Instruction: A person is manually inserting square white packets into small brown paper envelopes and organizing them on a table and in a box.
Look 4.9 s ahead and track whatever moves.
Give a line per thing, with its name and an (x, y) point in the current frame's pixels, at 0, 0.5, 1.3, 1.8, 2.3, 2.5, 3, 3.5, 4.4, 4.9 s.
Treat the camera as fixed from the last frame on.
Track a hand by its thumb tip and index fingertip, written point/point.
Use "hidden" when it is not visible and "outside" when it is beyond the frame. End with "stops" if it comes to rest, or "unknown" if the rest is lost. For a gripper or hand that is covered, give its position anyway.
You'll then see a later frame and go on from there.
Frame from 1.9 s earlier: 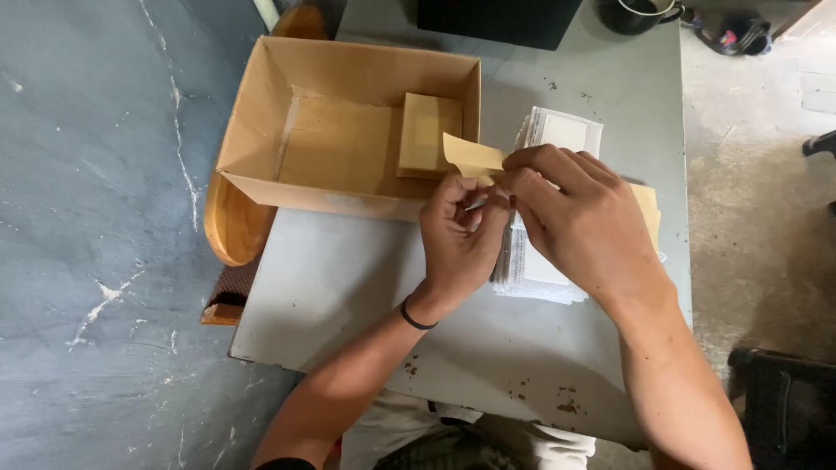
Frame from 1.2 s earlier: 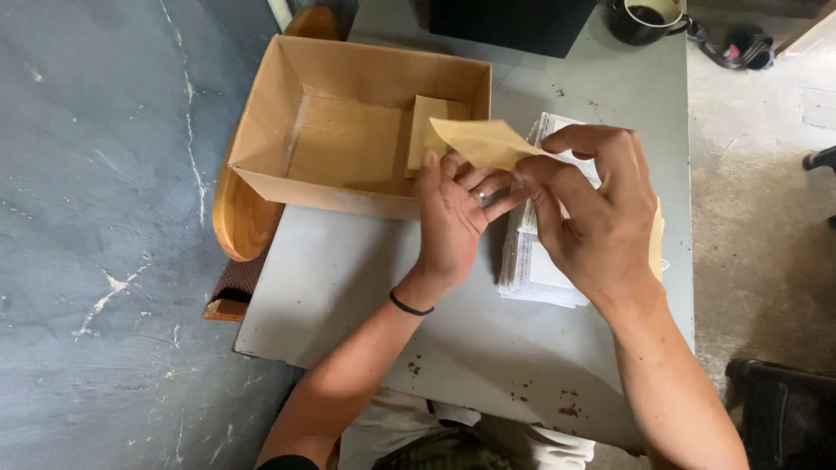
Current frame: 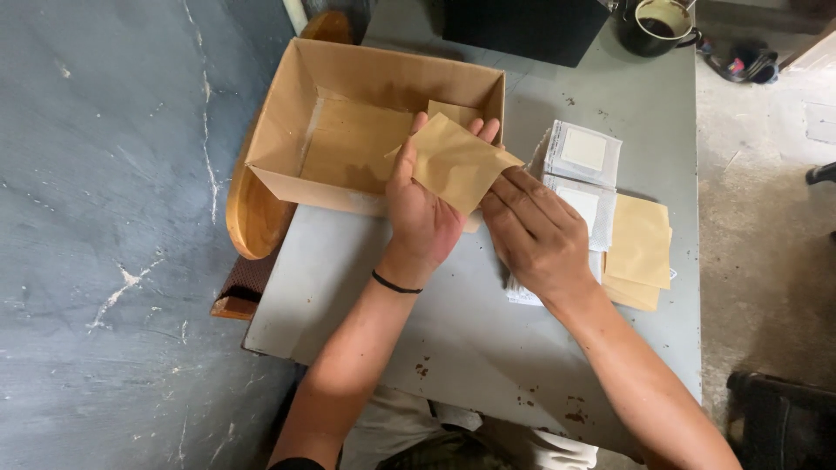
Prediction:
small brown paper envelope: (456, 161) (449, 161) (439, 154) (440, 146) (448, 154) (445, 154) (453, 153) (455, 153) (437, 147) (431, 142)
square white packet: (584, 151) (584, 151) (584, 151) (584, 151) (584, 151) (584, 151) (590, 148) (597, 143) (541, 171) (494, 212)
left hand: (411, 138)/(425, 109) (399, 132)/(417, 102) (394, 123)/(425, 100) (426, 133)/(464, 118) (449, 142)/(472, 135) (445, 136)/(469, 131) (455, 138)/(473, 127) (454, 138)/(473, 128) (427, 130)/(478, 121) (416, 124)/(476, 112)
right hand: (488, 192)/(484, 202) (476, 212)/(469, 212) (462, 216)/(463, 218) (468, 226)/(455, 209) (476, 230)/(472, 209) (514, 215)/(491, 205) (580, 160)/(599, 125) (575, 161)/(606, 104) (543, 161)/(535, 150) (497, 194)/(485, 198)

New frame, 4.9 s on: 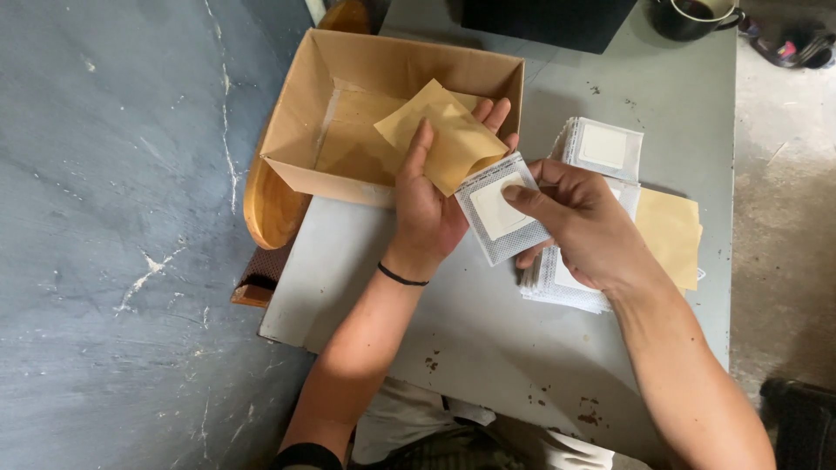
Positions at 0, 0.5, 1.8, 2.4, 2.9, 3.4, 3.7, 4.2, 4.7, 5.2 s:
small brown paper envelope: (441, 136) (451, 137) (451, 126) (445, 118) (452, 114) (437, 134) (436, 137) (437, 139) (437, 135) (460, 95)
square white packet: (503, 209) (505, 216) (500, 209) (502, 198) (500, 197) (498, 200) (496, 199) (497, 199) (501, 206) (531, 167)
left hand: (425, 117)/(488, 105) (440, 121)/(505, 111) (449, 126)/(487, 86) (451, 131)/(497, 87) (464, 139)/(513, 91) (405, 117)/(404, 56) (406, 122)/(389, 58) (405, 121)/(403, 62) (382, 139)/(414, 63) (506, 155)/(468, 92)
right hand: (507, 190)/(495, 195) (512, 179)/(493, 201) (503, 195)/(499, 196) (504, 184)/(506, 182) (501, 189)/(504, 175) (496, 209)/(494, 178) (496, 206)/(501, 170) (497, 205)/(506, 175) (500, 208)/(499, 165) (553, 166)/(518, 173)

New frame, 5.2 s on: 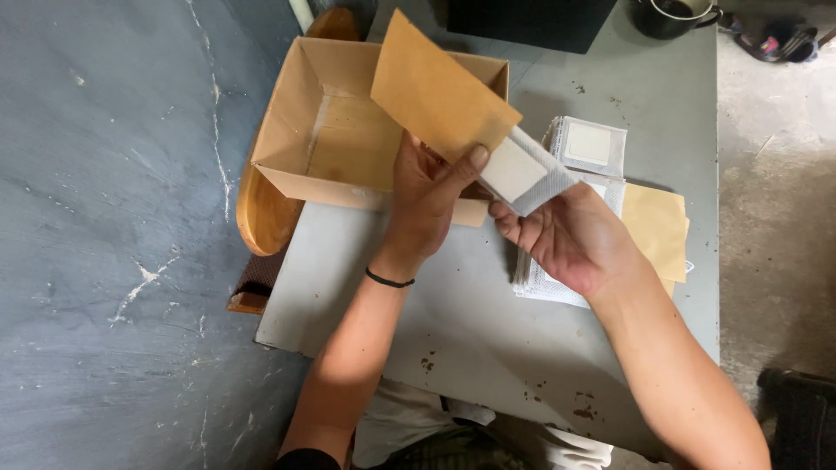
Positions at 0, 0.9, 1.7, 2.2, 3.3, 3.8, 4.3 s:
small brown paper envelope: (441, 98) (435, 111) (446, 104) (474, 87) (489, 92) (434, 137) (431, 135)
square white packet: (515, 166) (506, 170) (505, 163) (522, 146) (527, 136) (455, 166) (447, 163)
left hand: (488, 155)/(449, 94) (445, 126)/(452, 123) (456, 134)/(463, 144) (469, 153)/(479, 158) (484, 154)/(492, 169) (422, 124)/(494, 117) (424, 128)/(467, 106)
right hand: (536, 165)/(502, 172) (499, 163)/(503, 179) (510, 162)/(513, 179) (527, 148)/(523, 163) (537, 157)/(539, 170) (479, 191)/(479, 187) (470, 189)/(470, 193)

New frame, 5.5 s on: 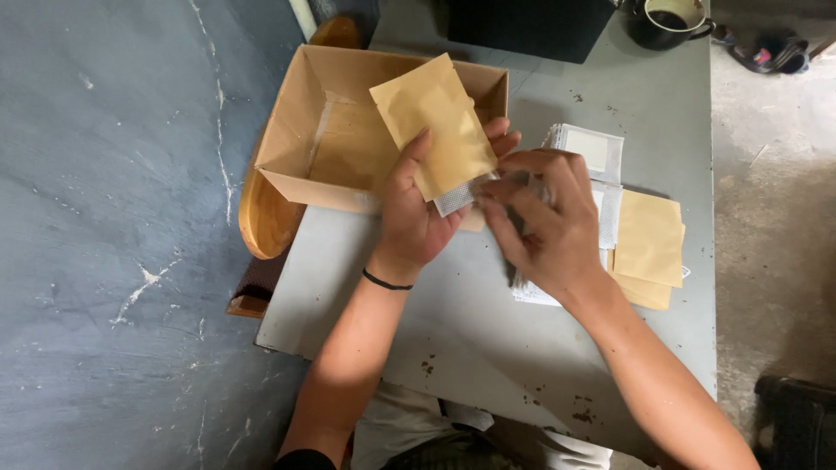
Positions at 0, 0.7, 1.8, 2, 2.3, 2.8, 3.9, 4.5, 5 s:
small brown paper envelope: (435, 127) (461, 131) (533, 126) (526, 122) (519, 126) (508, 127) (442, 146) (449, 167) (441, 165)
square white packet: (449, 159) (469, 162) (528, 155) (523, 152) (523, 160) (537, 152) (457, 170) (459, 181) (452, 182)
left hand: (428, 131)/(483, 112) (468, 145)/(491, 124) (498, 178)/(496, 187) (502, 173)/(502, 178) (523, 168)/(520, 165) (504, 165)/(470, 120) (445, 142)/(490, 133) (408, 128)/(404, 95) (422, 142)/(411, 98)
right hand: (485, 193)/(487, 191) (486, 191)/(493, 184) (559, 141)/(557, 168) (551, 146)/(553, 167) (562, 137)/(561, 162) (548, 154)/(548, 153) (476, 194)/(477, 193) (486, 210)/(485, 206) (481, 202)/(478, 203)

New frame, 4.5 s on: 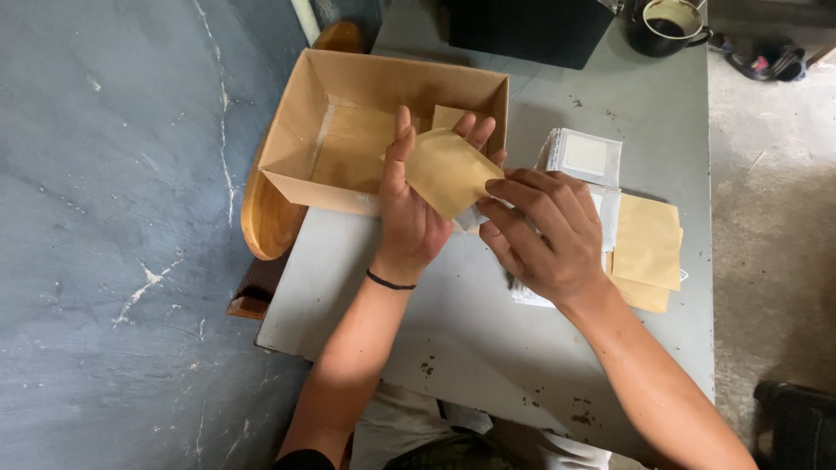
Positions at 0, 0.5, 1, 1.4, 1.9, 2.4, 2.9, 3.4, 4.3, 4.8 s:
small brown paper envelope: (451, 170) (442, 168) (440, 168) (442, 172) (449, 176) (500, 145) (527, 167) (544, 157) (544, 141) (550, 137)
left hand: (410, 132)/(406, 99) (424, 145)/(413, 102) (422, 144)/(415, 103) (429, 147)/(419, 106) (437, 149)/(431, 108) (456, 150)/(405, 100) (495, 168)/(491, 166) (520, 188)/(508, 204) (525, 194)/(518, 192) (534, 191)/(521, 191)
right hand: (486, 212)/(486, 208) (481, 205)/(478, 205) (479, 197)/(477, 204) (475, 202)/(483, 210) (474, 206)/(490, 214) (512, 185)/(523, 169) (515, 159)/(520, 159) (586, 141)/(578, 163) (523, 173)/(526, 157) (527, 197)/(530, 173)

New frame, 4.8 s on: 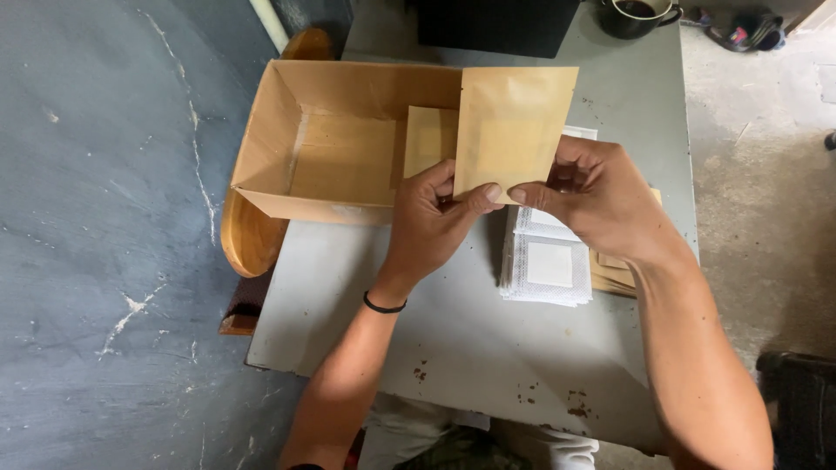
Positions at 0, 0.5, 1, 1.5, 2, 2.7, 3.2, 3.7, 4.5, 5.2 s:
small brown paper envelope: (512, 134) (505, 139) (478, 140) (499, 136) (506, 156) (491, 189) (496, 188) (488, 200) (498, 183) (496, 146)
left hand: (501, 191)/(491, 191) (504, 194)/(494, 189) (504, 196)/(498, 187) (493, 199)/(490, 168) (495, 197)/(499, 176) (481, 186)/(478, 196) (479, 184)/(460, 207) (482, 185)/(478, 196) (485, 189)/(477, 198) (486, 190)/(487, 179)
right hand: (495, 198)/(496, 173) (512, 208)/(526, 202) (508, 194)/(506, 194) (520, 195)/(544, 212) (507, 193)/(498, 178) (502, 185)/(504, 185) (502, 182)/(492, 161) (497, 178)/(490, 168) (523, 147)/(543, 179) (498, 191)/(486, 166)

